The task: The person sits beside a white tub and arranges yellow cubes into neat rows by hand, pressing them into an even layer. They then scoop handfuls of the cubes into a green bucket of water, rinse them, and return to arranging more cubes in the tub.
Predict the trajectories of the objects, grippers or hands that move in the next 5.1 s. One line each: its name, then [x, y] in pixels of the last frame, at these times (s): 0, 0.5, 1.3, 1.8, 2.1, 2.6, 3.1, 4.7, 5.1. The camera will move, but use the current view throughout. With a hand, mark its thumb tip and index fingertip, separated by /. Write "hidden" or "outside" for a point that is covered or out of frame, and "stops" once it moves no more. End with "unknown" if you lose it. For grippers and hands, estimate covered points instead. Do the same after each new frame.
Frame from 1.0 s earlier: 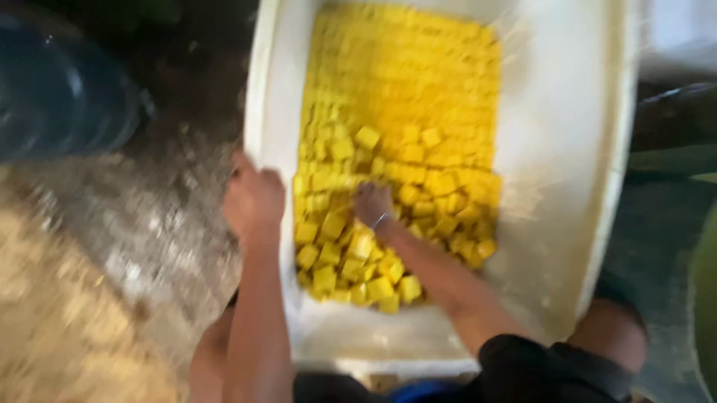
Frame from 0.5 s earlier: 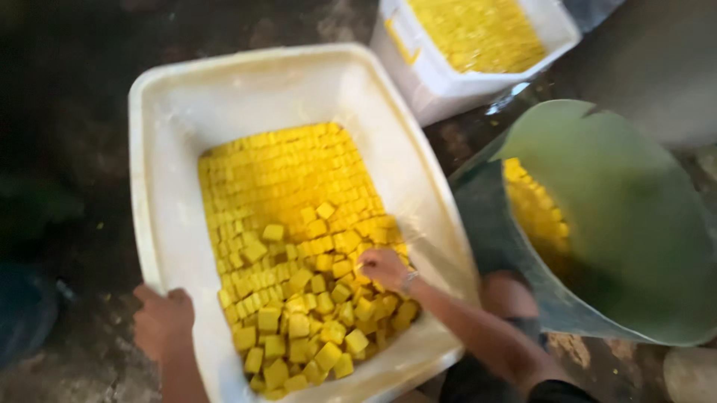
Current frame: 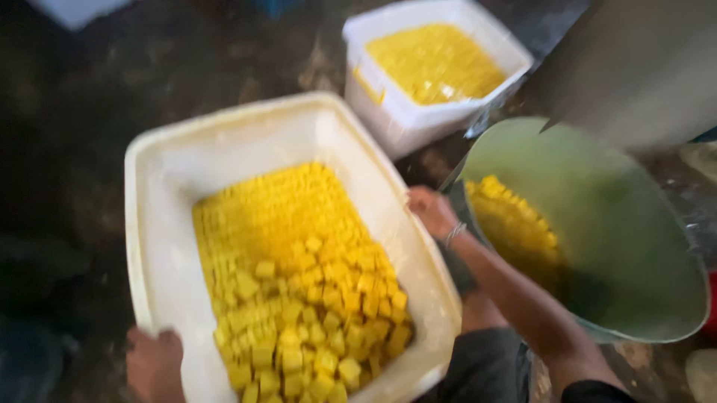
small bunch of yellow cubes: [306, 251] [306, 251] [307, 256] [307, 260] [292, 252] [275, 283] hidden hidden hidden
yellow cube: [247, 287] [247, 287] [247, 287] [247, 287] [247, 287] [247, 287] [244, 304] hidden hidden
left hand: [164, 317]/[133, 325] [159, 301]/[134, 315] [156, 314]/[129, 333] [158, 308]/[141, 325] [162, 303]/[145, 321] [166, 294]/[159, 309] [167, 291]/[159, 302] [168, 297]/[160, 310] [163, 301]/[167, 315]
right hand: [405, 205]/[405, 194] [347, 282]/[347, 278] [313, 255]/[314, 238] [311, 268]/[318, 247] [295, 263]/[296, 238] [290, 291]/[282, 269] [283, 309]/[263, 303] [279, 272]/[279, 263] [274, 270]/[270, 253]

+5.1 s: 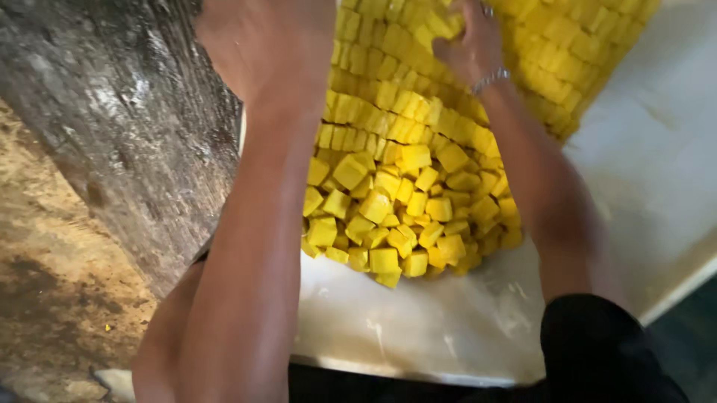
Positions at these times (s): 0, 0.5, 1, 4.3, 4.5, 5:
yellow cube: [445, 22] [448, 145] [414, 140] hidden hidden hidden
yellow cube: [383, 261] [383, 261] [383, 261] [380, 259] [393, 160] hidden
left hand: outside/[285, 3] [311, 53]/outside [293, 42]/[273, 23] unknown
right hand: [434, 46]/[452, 12] [438, 156]/[449, 115] [395, 150]/[420, 107] [393, 260]/[382, 243] [376, 158]/[381, 141] [328, 75]/[320, 55]

